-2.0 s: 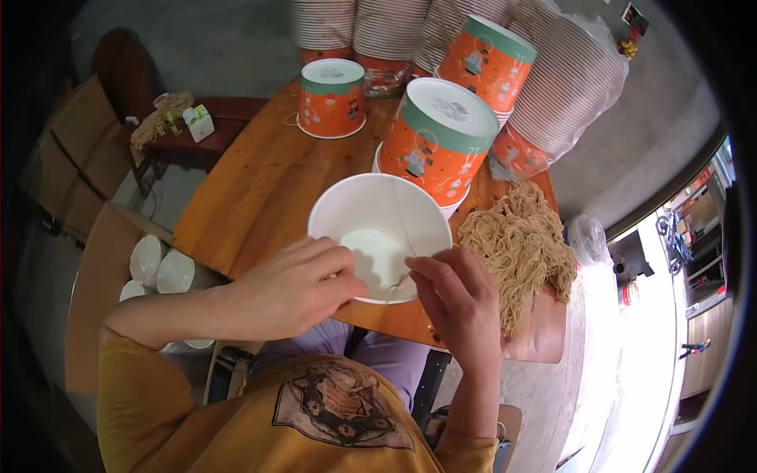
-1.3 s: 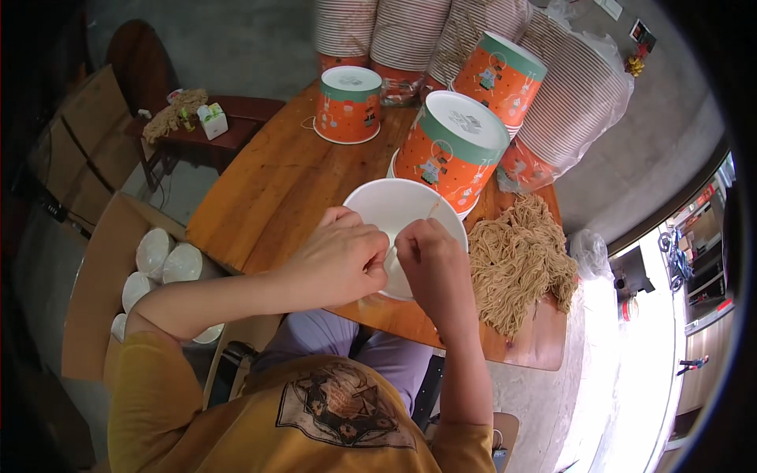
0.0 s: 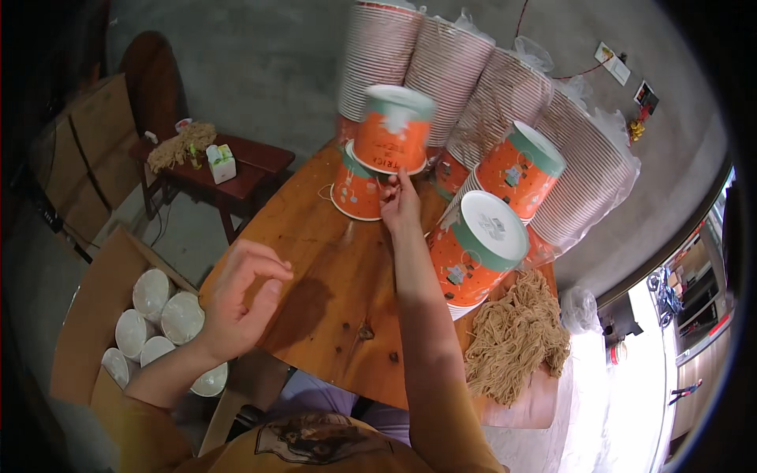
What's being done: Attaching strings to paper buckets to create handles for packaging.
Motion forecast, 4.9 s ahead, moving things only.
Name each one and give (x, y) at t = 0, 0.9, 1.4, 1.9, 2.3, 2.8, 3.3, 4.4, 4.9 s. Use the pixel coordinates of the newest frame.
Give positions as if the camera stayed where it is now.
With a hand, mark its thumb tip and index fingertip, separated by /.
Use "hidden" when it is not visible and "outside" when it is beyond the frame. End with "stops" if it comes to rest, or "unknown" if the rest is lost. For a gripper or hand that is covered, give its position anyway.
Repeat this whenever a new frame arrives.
orange Halloween paper bucket: (394, 130) (413, 206) (391, 192) (348, 180) (348, 185) (340, 184) (347, 192) (355, 201) (355, 201)
orange Halloween paper bucket: (360, 189) (360, 189) (316, 184) (346, 246) stops
orange Halloween paper bucket: (475, 248) (475, 248) (475, 248) (475, 248) (475, 248) (475, 248) (467, 245) (526, 195) (413, 329)
left hand: (274, 284)/(281, 279) (391, 196)/(427, 174) (311, 192)/(321, 171) (276, 209)/(268, 185) (301, 238)/(293, 206) (301, 228)/(282, 191) (316, 241)/(312, 195) (476, 303)/(464, 231) (421, 370)/(426, 361)
right hand: (404, 166)/(399, 172) (375, 220)/(366, 217) (416, 212)/(400, 208) (366, 224)/(350, 248) (352, 242)/(339, 255) (364, 270)/(356, 271) (505, 261)/(529, 235) (602, 263)/(601, 253) (474, 331)/(477, 327)

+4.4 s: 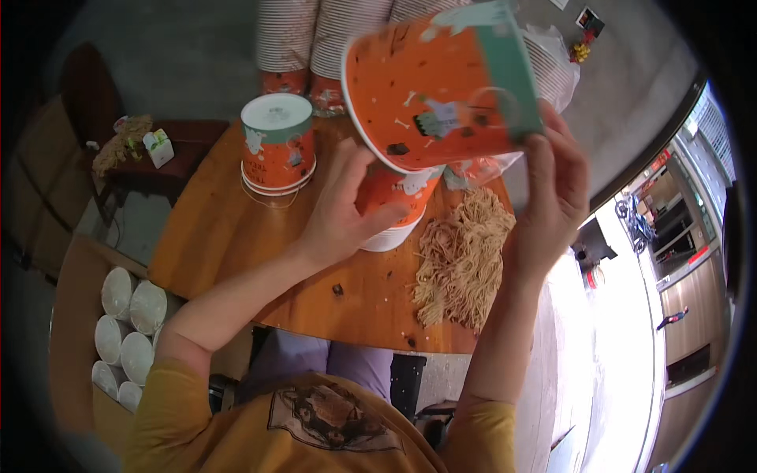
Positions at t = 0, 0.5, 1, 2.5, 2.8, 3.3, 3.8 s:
orange Halloween paper bucket: (438, 89) (335, 246) (331, 244) (343, 250) stops
piece of tan twine: hidden (421, 254) (418, 268) (372, 327) (364, 327) (362, 309) (370, 301)
left hand: (402, 210)/(375, 135) (352, 291)/(352, 277) (351, 307)/(353, 280) (345, 328)/(347, 322) (348, 328)/(351, 321) (349, 312)/(355, 294) (356, 295)/(366, 273)
right hand: (538, 140)/(534, 131) (427, 256)/(429, 251) (412, 265)/(414, 260) (365, 326)/(364, 327) (362, 328)/(364, 326) (363, 305)/(373, 304) (361, 299)/(370, 298)

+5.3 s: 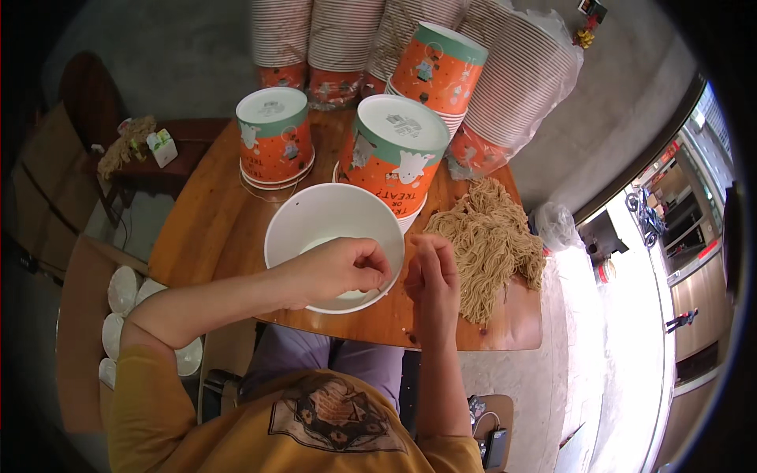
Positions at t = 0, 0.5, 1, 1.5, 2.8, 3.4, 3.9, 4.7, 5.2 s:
piece of tan twine: (400, 260) (402, 268) (410, 280) (392, 280) (390, 291) (401, 289) (406, 288) (399, 294) (404, 294)
left hand: (379, 288)/(386, 278) (396, 280)/(395, 280) (405, 279)/(401, 287) (391, 283)/(402, 279) (379, 291)/(381, 281) (388, 295)/(396, 272) (394, 297)/(401, 266) (391, 295)/(395, 263) (391, 294)/(394, 264)
right hand: (429, 244)/(415, 243) (408, 265)/(400, 260) (420, 281)/(424, 275) (404, 294)/(403, 285) (392, 299)/(400, 294) (399, 294)/(407, 293) (403, 302)/(412, 291) (401, 299)/(402, 294) (422, 287)/(413, 290)

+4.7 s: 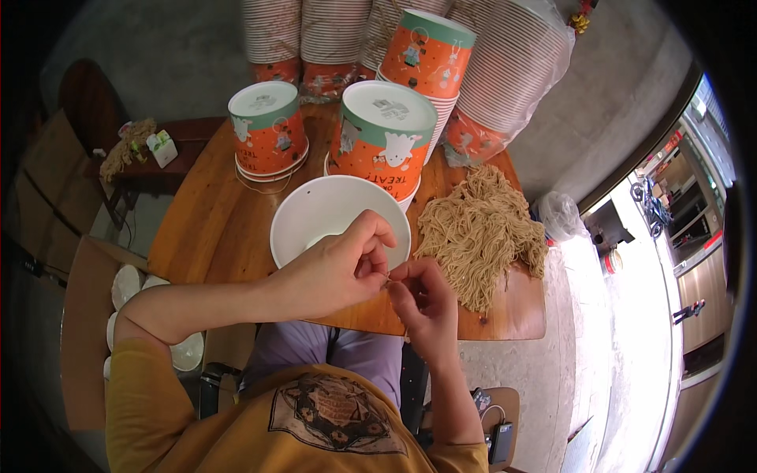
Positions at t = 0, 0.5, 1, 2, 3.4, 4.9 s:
orange Halloween paper bucket: (341, 234) (341, 234) (341, 234) (341, 234) (359, 242) (372, 240)
piece of tan twine: (389, 279) (395, 279) (389, 278) (390, 282) (380, 289) (353, 252)
left hand: (380, 280)/(383, 247) (380, 279)/(382, 247) (382, 281)/(385, 249) (369, 279)/(367, 274) (326, 312)/(341, 299) (324, 301)/(323, 282)
right hand: (391, 285)/(393, 279) (413, 272)/(404, 275) (394, 280)/(397, 275) (393, 290)/(398, 280) (400, 277)/(406, 271) (375, 236)/(384, 240)

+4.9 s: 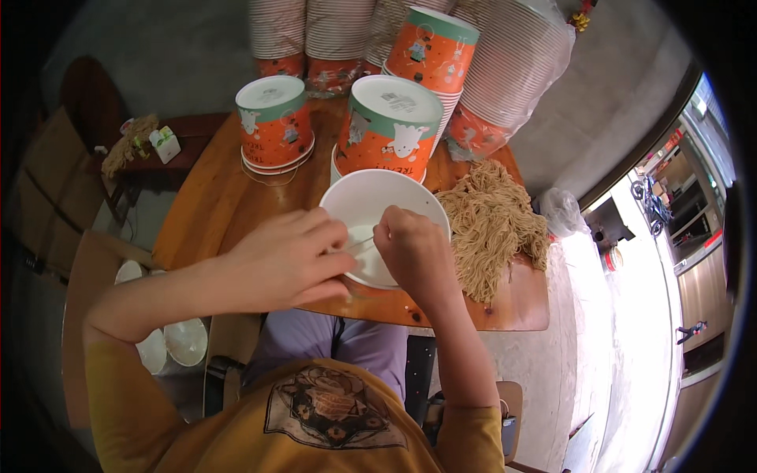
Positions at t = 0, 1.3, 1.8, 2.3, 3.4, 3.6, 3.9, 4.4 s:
orange Halloween paper bucket: (383, 228) (334, 221) (334, 221) (338, 222) (338, 224) (340, 226) (339, 225) (372, 217)
piece of tan twine: (362, 241) (369, 208) (367, 219) (356, 236) (354, 238) (354, 237) (376, 241) (385, 244)
left hand: (336, 288)/(335, 269) (393, 295)/(401, 246) (373, 303)/(376, 278) (377, 288)/(375, 267) (347, 282)/(371, 252) (359, 269)/(370, 254) (367, 258)/(363, 259) (381, 241)/(383, 233)
right hand: (384, 226)/(393, 230) (465, 222)/(457, 200) (380, 311)/(389, 274) (403, 294)/(410, 295) (381, 273)/(388, 270) (380, 271)/(385, 269) (378, 270)/(384, 267) (388, 254)/(391, 253)

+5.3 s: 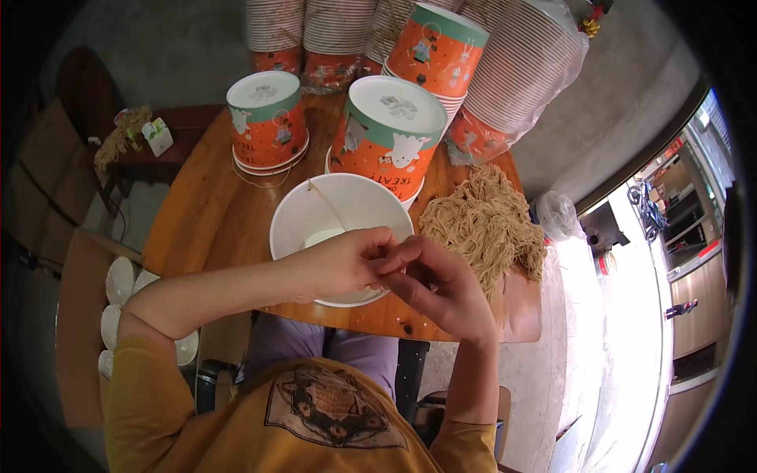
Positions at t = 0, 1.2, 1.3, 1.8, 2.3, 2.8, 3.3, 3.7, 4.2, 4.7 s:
piece of tan twine: (343, 225) (365, 224) (363, 226) (360, 222) (372, 228) (366, 233) (364, 221) (354, 221) (366, 235) (357, 230)
left hand: (394, 271)/(397, 269) (413, 269)/(414, 273) (412, 271)/(413, 273) (403, 277)/(407, 265) (407, 282)/(419, 260) (408, 296)/(412, 278) (398, 290)/(396, 276) (378, 298)/(377, 287) (381, 311)/(387, 300) (381, 297)/(382, 284)
right hand: (395, 283)/(389, 268) (407, 293)/(418, 283) (400, 294)/(410, 285) (417, 284)/(420, 277) (414, 281)/(424, 277) (416, 284)/(425, 282) (412, 292)/(417, 284) (387, 303)/(396, 291) stops

